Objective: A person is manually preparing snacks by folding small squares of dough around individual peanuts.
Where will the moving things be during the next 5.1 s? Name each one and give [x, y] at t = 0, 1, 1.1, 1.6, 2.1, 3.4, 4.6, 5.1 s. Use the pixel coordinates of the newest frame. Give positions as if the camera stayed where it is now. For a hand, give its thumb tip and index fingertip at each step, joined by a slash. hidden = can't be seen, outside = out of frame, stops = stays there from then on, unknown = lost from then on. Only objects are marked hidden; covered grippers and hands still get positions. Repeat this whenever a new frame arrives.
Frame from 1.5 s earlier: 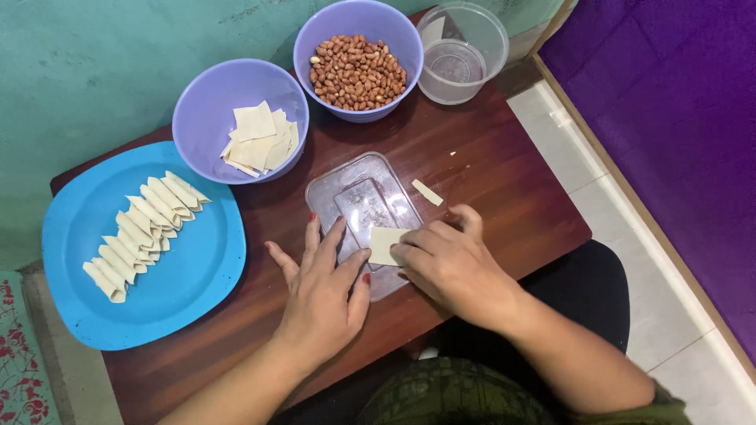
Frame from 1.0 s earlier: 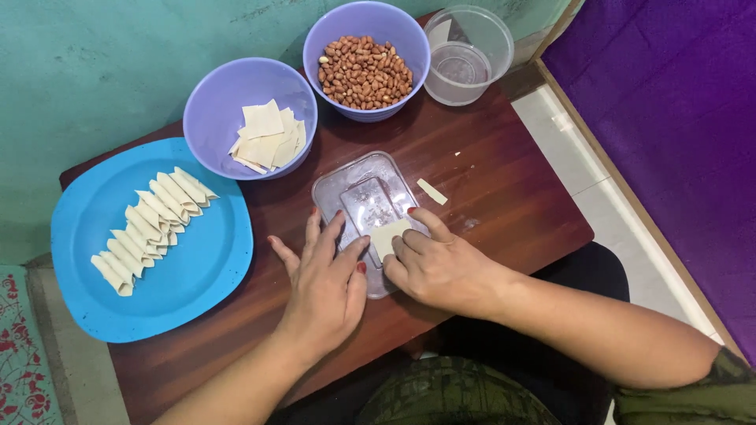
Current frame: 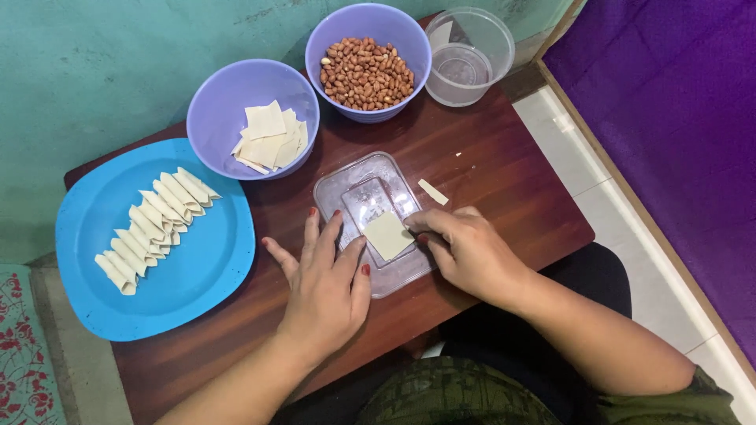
left hand: [366, 272]/[362, 242] [381, 288]/[379, 256] [382, 287]/[380, 256] [375, 284]/[373, 252] [381, 291]/[383, 257] [382, 289]/[381, 251] [376, 278]/[376, 250] [377, 273]/[375, 240]
right hand: [430, 243]/[414, 226] [425, 246]/[392, 221] [425, 250]/[382, 230] [440, 247]/[406, 218] [430, 251]/[391, 228] [439, 260]/[399, 229] [407, 269]/[400, 248] [414, 254]/[408, 251]

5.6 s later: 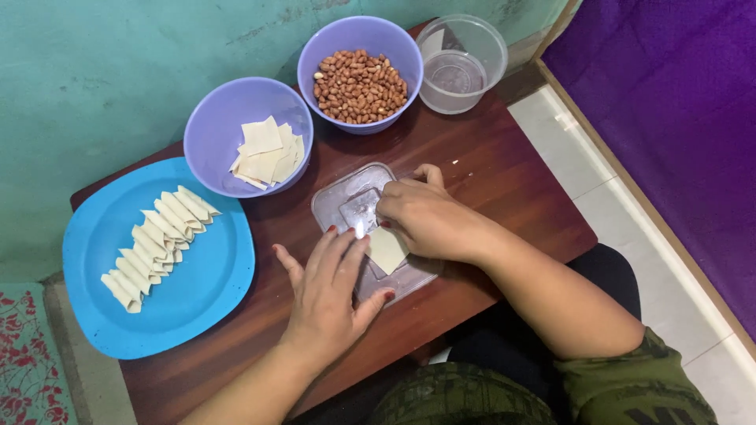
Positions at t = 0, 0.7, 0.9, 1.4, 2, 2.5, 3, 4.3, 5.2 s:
left hand: [389, 293]/[366, 239] [391, 299]/[377, 261] [386, 299]/[377, 259] [402, 314]/[392, 272] [399, 306]/[383, 261] [396, 301]/[382, 254] [396, 300]/[385, 252] [400, 299]/[394, 256] [388, 283]/[385, 241]
right hand: [394, 224]/[388, 223] [400, 276]/[389, 239] [395, 285]/[384, 245] [416, 236]/[374, 221] [401, 277]/[392, 235] [406, 280]/[397, 238] [416, 209]/[400, 175] [372, 83]/[365, 86] [409, 264]/[411, 260]

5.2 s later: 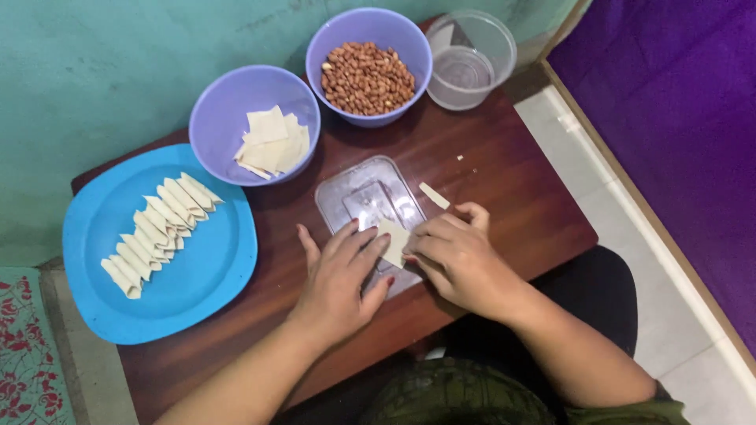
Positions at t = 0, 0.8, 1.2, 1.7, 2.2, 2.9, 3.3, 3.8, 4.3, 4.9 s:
left hand: [389, 278]/[388, 236] [379, 263]/[384, 255] [382, 267]/[391, 259] [384, 265]/[391, 258] [391, 269]/[390, 255] [393, 270]/[388, 255] [392, 266]/[390, 258] [393, 266]/[391, 261] [392, 265]/[391, 261] [389, 261]/[387, 260]
right hand: [412, 259]/[413, 255] [401, 261]/[397, 259] [401, 259]/[400, 256] [407, 265]/[404, 264] stops

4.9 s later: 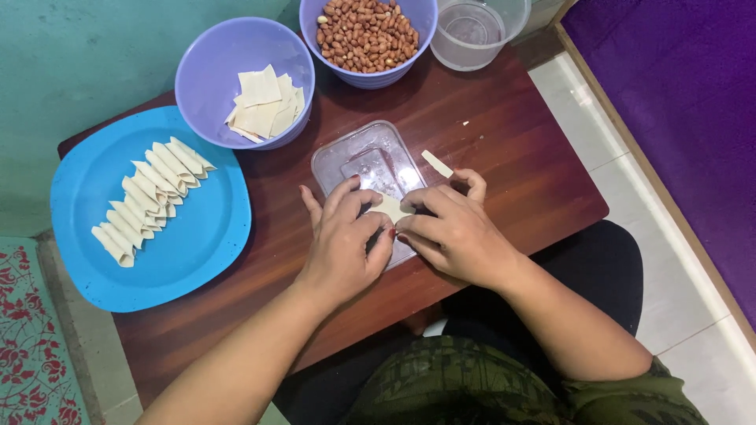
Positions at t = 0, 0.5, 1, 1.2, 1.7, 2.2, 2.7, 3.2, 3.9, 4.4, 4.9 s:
left hand: [388, 229]/[386, 229] [390, 237]/[386, 231] [387, 231]/[385, 225] [386, 230]/[383, 222] [382, 236]/[385, 225] [384, 227]/[383, 226] [380, 219]/[379, 221] [384, 232]/[381, 225] [384, 226]/[378, 218] [380, 220]/[377, 219] [377, 215]/[375, 213]
right hand: [406, 230]/[405, 229] [407, 225]/[404, 224] [407, 225]/[403, 220] [405, 224]/[402, 221] [406, 221]/[403, 220] [401, 225]/[405, 222] [396, 222]/[402, 218] stops

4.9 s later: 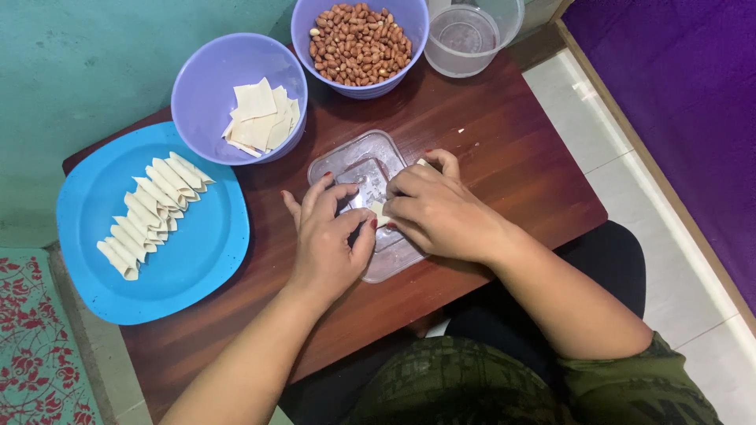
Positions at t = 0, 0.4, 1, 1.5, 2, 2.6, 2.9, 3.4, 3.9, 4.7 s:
left hand: [372, 219]/[370, 217] [378, 226]/[378, 221] [371, 222]/[376, 217] [373, 229]/[376, 219] [388, 244]/[379, 223] stops
right hand: [394, 221]/[401, 217] [392, 224]/[396, 222] [389, 229]/[393, 229] [492, 73]/[476, 63] [437, 2]/[465, 44] [439, 92]/[424, 79] [427, 217]/[400, 202] [438, 231]/[396, 212] [437, 237]/[394, 215] [424, 224]/[405, 205]

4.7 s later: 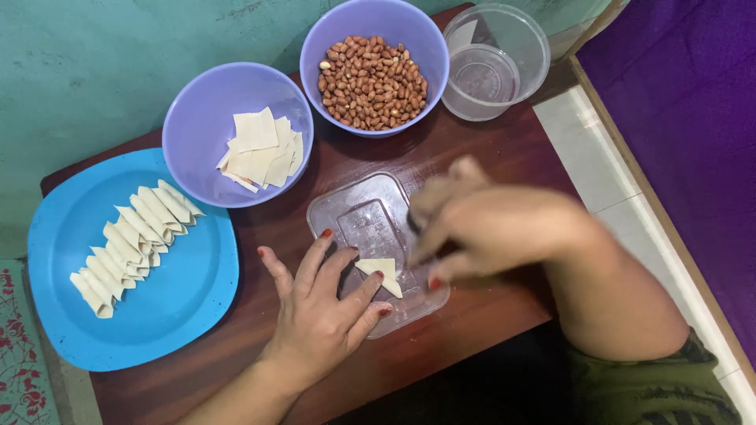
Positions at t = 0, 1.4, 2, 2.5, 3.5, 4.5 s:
small pale dough square: [380, 274] [382, 272] [382, 272] [381, 272] [385, 267] [401, 278]
left hand: [388, 307]/[379, 277] [387, 305]/[381, 272] [388, 304]/[383, 270] [389, 303]/[383, 270] [399, 313]/[391, 257] [395, 302]/[398, 257]
right hand: [435, 293]/[413, 265] [421, 293]/[411, 275] [390, 275]/[401, 266] [394, 273]/[418, 270] [432, 225]/[401, 221] [399, 291]/[393, 232]

